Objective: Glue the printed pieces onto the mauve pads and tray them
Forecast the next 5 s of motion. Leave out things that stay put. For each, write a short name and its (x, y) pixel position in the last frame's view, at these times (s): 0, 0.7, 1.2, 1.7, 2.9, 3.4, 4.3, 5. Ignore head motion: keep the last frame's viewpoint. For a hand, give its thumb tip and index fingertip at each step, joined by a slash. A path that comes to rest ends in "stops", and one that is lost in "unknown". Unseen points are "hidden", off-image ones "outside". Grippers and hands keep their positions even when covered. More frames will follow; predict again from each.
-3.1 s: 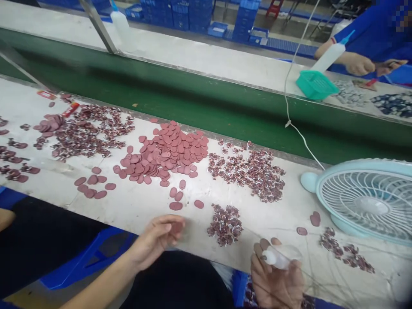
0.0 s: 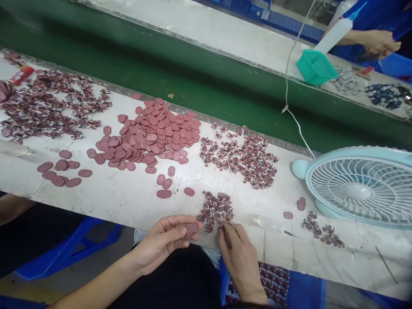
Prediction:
mauve oval pad: (191, 228) (206, 242) (207, 242) (209, 237) outside outside hidden hidden
mauve oval pad: (189, 191) (189, 191) (189, 191) (189, 191) hidden hidden (199, 246) (211, 254)
small printed piece: (220, 226) (210, 238) (211, 239) (211, 235) outside outside hidden hidden
left hand: (191, 227)/(196, 221) (205, 244)/(208, 231) (208, 243)/(202, 247) (207, 238)/(202, 242) unknown
right hand: (220, 229)/(218, 222) (209, 242)/(208, 234) (208, 239)/(206, 239) (210, 235)/(207, 232) outside (258, 304)/outside (286, 227)/(260, 215) unknown

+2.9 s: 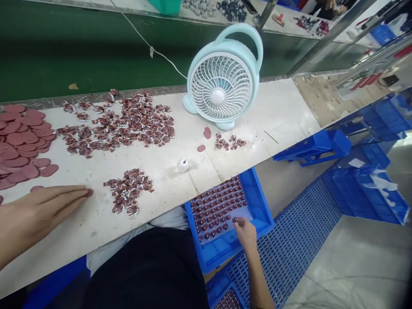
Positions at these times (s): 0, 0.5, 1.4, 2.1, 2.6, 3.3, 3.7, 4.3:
mauve oval pad: hidden hidden (83, 239) (92, 236) (94, 235) (81, 237) (65, 233) (67, 235)
right hand: (235, 215)/(236, 220) (230, 219)/(232, 222) (186, 158)/(158, 165) unknown

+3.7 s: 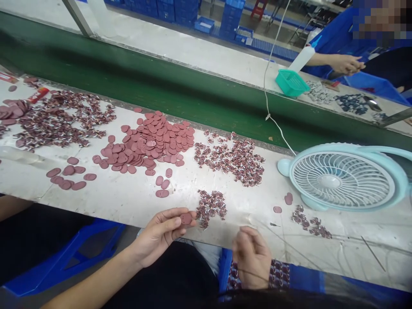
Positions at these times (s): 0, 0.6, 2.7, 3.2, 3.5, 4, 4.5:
mauve oval pad: (186, 219) (186, 221) hidden outside outside outside hidden
mauve oval pad: (169, 173) (169, 173) (169, 171) (173, 183) (176, 191) (181, 208) (200, 234)
small printed piece: hidden (225, 225) hidden outside outside (270, 308) hidden
left hand: (185, 219)/(188, 211) (185, 223)/(188, 214) (172, 179)/(173, 178) unknown
right hand: (242, 233)/(240, 226) (227, 229)/(221, 223) unknown

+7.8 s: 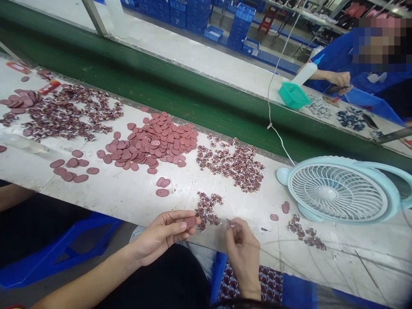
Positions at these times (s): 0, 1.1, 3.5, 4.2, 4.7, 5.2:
mauve oval pad: (189, 222) (206, 238) outside outside hidden hidden
mauve oval pad: (165, 183) (165, 183) hidden hidden (184, 220) (198, 231)
small printed piece: (230, 224) (211, 236) outside outside hidden hidden
left hand: (190, 224)/(194, 215) (203, 242)/(206, 227) unknown
right hand: (226, 227)/(227, 225) (207, 243)/(207, 232) outside outside (282, 287)/(264, 284) (262, 227)/(244, 225)

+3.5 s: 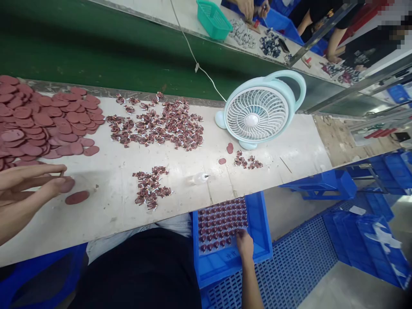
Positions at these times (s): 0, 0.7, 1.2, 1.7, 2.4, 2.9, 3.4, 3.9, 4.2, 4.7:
clear glue bottle with needle tip: (198, 179) (198, 179) (198, 179) (197, 185) (179, 209) (176, 215) (178, 216) (195, 194) (196, 178) (195, 178)
mauve oval pad: hidden hidden (105, 216) (107, 223) (110, 225) (82, 236) (77, 239) (97, 231) (87, 221) (79, 217)
right hand: (235, 228)/(237, 230) (231, 230)/(233, 235) (235, 209)/(225, 215) (203, 176)/(186, 183) (168, 211)/(171, 197) (162, 215)/(163, 202) (168, 213)/(166, 204) (198, 193)/(186, 187) (198, 176)/(197, 171) (165, 202)/(167, 196)

